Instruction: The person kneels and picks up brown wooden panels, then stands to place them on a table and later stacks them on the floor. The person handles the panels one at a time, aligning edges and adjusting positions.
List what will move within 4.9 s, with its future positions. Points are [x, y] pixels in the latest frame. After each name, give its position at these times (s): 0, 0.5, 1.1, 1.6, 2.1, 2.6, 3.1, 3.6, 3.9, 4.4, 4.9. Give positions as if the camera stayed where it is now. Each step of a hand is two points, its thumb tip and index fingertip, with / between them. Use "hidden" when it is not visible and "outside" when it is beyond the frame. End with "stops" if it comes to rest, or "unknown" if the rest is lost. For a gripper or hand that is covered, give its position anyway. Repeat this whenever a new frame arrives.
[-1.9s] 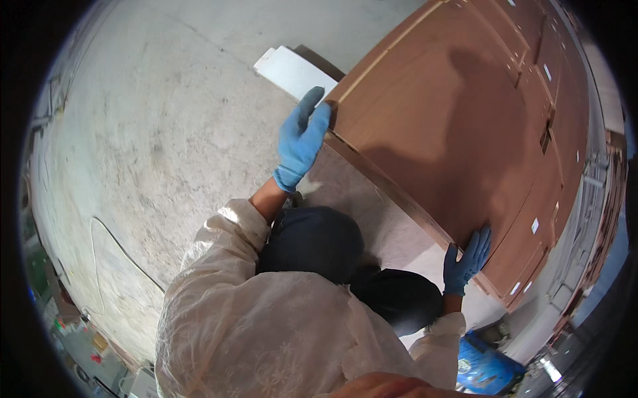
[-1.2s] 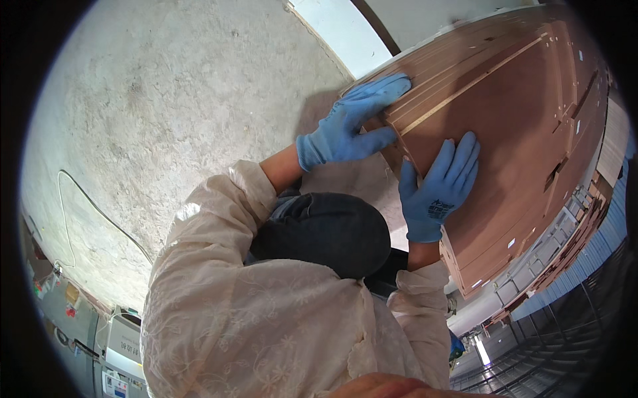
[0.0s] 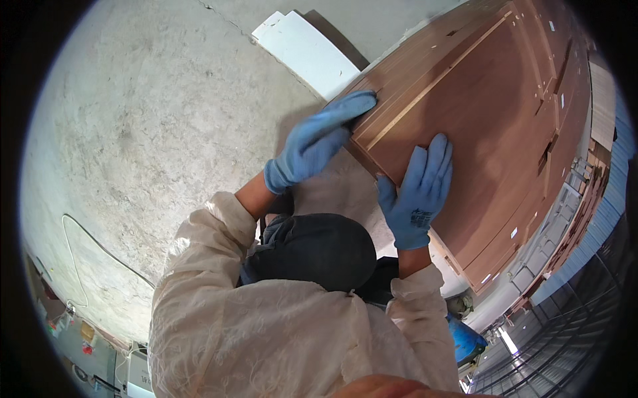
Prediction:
large brown wooden panel with a light groove: [480, 134] [480, 143] [474, 152] [477, 146] [485, 141] [487, 151] [484, 161] [479, 167] [476, 171] [477, 163] [477, 145]
left hand: [350, 133]/[367, 102] [361, 125]/[372, 103] [359, 123]/[360, 117] [360, 107]/[362, 80] [366, 102]/[365, 79] [353, 95]/[358, 70] [341, 82]/[349, 61] [336, 85]/[343, 61] [340, 88]/[347, 65] [340, 105]/[349, 84] [348, 124]/[358, 99]
right hand: [383, 173]/[421, 144] [400, 166]/[428, 135] [398, 186]/[404, 175] [402, 194]/[418, 177] [446, 194]/[475, 186] [476, 233]/[490, 236] [469, 239]/[482, 240] [465, 241]/[479, 243] [458, 241]/[477, 236] [448, 244]/[472, 233] [465, 230]/[486, 217]

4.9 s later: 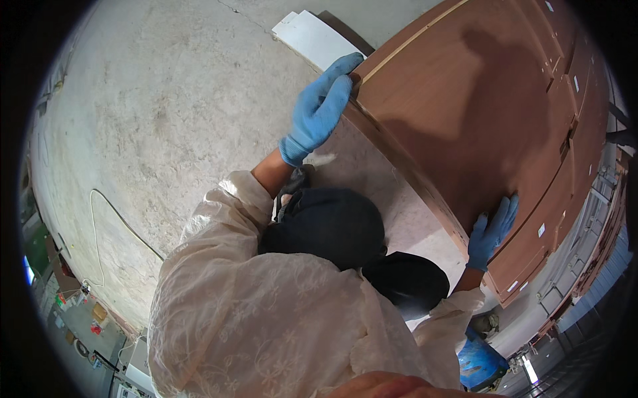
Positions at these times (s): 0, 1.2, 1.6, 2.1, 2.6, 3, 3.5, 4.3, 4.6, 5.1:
large brown wooden panel with a light groove: [478, 104] [480, 96] [479, 96] [477, 96] [474, 93] [476, 92] [479, 95] [498, 110] [477, 111] [478, 123]
left hand: [342, 82]/[354, 66] [364, 92]/[365, 64] [366, 88]/[365, 63] [393, 57]/[386, 48] [414, 45]/[404, 43] [414, 45]/[407, 40] [412, 46]/[406, 40] [397, 51]/[396, 40] [396, 43]/[394, 33] [390, 41]/[391, 33]
right hand: [484, 213]/[506, 198] [490, 218]/[509, 204] [491, 219]/[511, 206] [490, 221]/[511, 207] [490, 218]/[509, 204] [490, 216]/[509, 203] [489, 214]/[509, 202] [432, 86]/[443, 51] [550, 152]/[555, 150] [476, 200]/[493, 176]

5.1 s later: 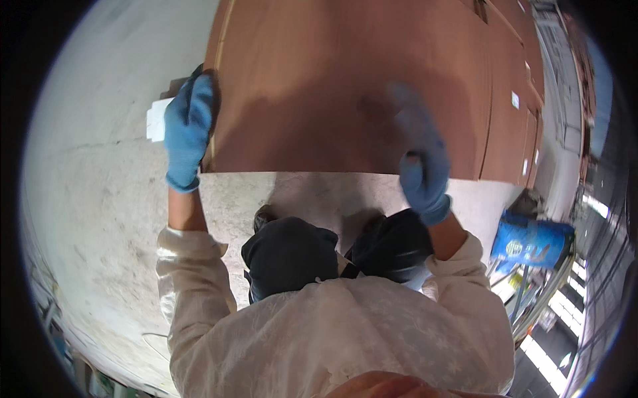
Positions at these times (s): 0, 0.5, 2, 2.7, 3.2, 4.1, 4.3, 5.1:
large brown wooden panel with a light groove: [354, 65] [295, 62] [260, 79] [278, 47] [263, 62] [267, 68] [265, 67] [284, 70]
left hand: [205, 84]/[205, 71] [175, 168]/[180, 141] [220, 165]/[207, 133] [217, 165]/[206, 133] [219, 162]/[205, 131] [218, 166]/[201, 140] [220, 163]/[203, 137] [228, 161]/[208, 137]
right hand: [395, 159]/[395, 120] [326, 166]/[331, 112] [255, 171]/[264, 114] [253, 167]/[269, 118] [250, 170]/[268, 118] [253, 167]/[264, 112] [251, 171]/[263, 114] [250, 164]/[255, 113]

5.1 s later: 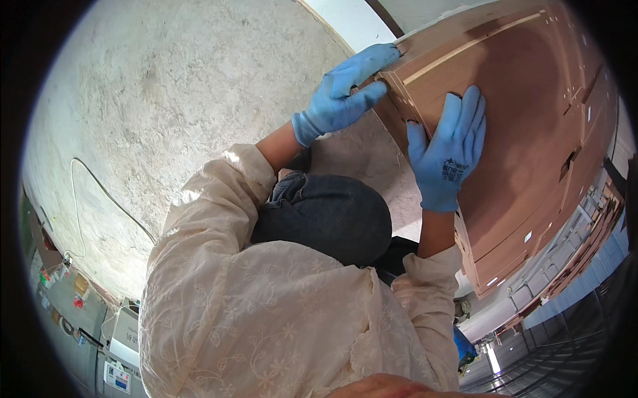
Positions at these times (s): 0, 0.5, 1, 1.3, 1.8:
large brown wooden panel with a light groove: [508, 109] [510, 127] [500, 150] [491, 137] [509, 182]
left hand: [381, 88]/[392, 57] [388, 82]/[404, 57] [373, 64]/[386, 45] [362, 51]/[371, 37] [451, 154]/[481, 139]
right hand: [411, 115]/[452, 94] [411, 113]/[454, 95] [401, 124]/[445, 101] [434, 209]/[462, 195] [462, 241]/[483, 239]

